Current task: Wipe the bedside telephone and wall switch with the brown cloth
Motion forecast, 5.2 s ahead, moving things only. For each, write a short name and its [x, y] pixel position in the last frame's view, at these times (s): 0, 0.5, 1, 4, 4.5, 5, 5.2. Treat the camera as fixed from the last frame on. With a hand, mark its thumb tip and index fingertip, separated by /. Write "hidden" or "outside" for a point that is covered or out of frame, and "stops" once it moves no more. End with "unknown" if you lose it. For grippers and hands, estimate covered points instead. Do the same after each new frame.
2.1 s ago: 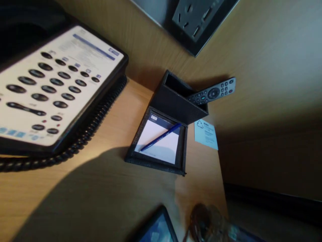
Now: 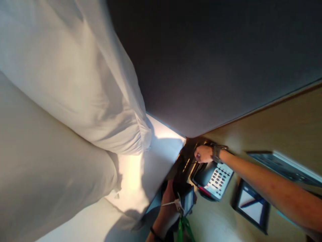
brown cloth: hidden [190, 176] [192, 181] [185, 196] outside hidden hidden
right hand: [199, 160]/[200, 161] [202, 164]/[204, 163] [194, 159]/[196, 156] unknown

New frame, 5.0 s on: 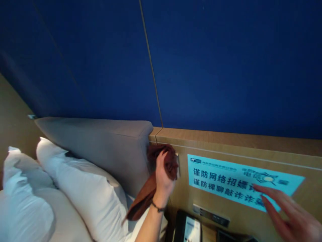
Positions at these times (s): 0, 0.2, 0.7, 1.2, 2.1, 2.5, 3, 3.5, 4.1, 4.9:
brown cloth: [157, 171] [180, 167] [169, 186] [164, 187] [147, 206] [164, 215] [163, 206] [162, 186] [167, 177] [167, 231]
left hand: [175, 165]/[171, 154] [193, 177]/[189, 164] [171, 174]/[171, 162] [165, 177]/[167, 162] [153, 192]/[158, 176] [151, 193]/[154, 191] [156, 179]/[157, 181] [164, 159]/[168, 160] [164, 162]/[168, 161] [157, 209]/[161, 216]
right hand: [259, 206]/[249, 190] [224, 199]/[216, 189] [182, 181]/[179, 171] [174, 181]/[170, 171] [167, 194]/[169, 188] [171, 200]/[171, 207] [177, 183]/[177, 190] [168, 162]/[168, 162] [171, 163]/[170, 160] [183, 234]/[179, 234]

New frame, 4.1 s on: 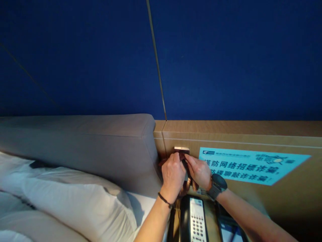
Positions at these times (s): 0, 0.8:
brown cloth: [185, 176] [189, 227]
left hand: [177, 159]/[180, 157] [175, 208]/[180, 214]
right hand: [189, 161]/[184, 156] [205, 225]/[200, 225]

